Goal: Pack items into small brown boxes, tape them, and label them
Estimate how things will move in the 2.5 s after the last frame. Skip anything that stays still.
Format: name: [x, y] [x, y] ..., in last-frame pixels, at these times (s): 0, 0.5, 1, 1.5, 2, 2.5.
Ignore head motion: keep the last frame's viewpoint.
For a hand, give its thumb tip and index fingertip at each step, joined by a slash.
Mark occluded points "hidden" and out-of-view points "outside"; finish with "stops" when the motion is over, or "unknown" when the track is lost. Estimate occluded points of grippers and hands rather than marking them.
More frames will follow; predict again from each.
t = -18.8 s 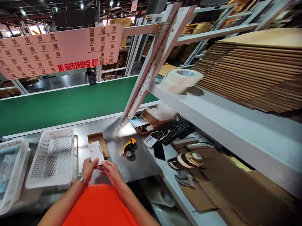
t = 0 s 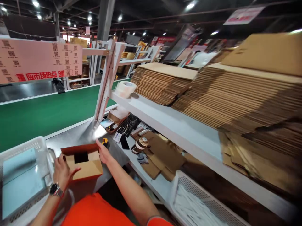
brown cardboard box: [82, 164] [83, 166] [84, 166] [87, 167] [84, 170] [86, 170]
yellow tape dispenser: [105, 143] [105, 143] [101, 146] [95, 151] [83, 162] [89, 157]
left hand: [77, 163]/[63, 154] [74, 162]/[66, 157] [75, 160]/[68, 155] [83, 153]/[78, 146] [75, 142]/[78, 148] [81, 144]/[80, 151]
right hand: [95, 142]/[92, 147] [98, 150]/[98, 146] unknown

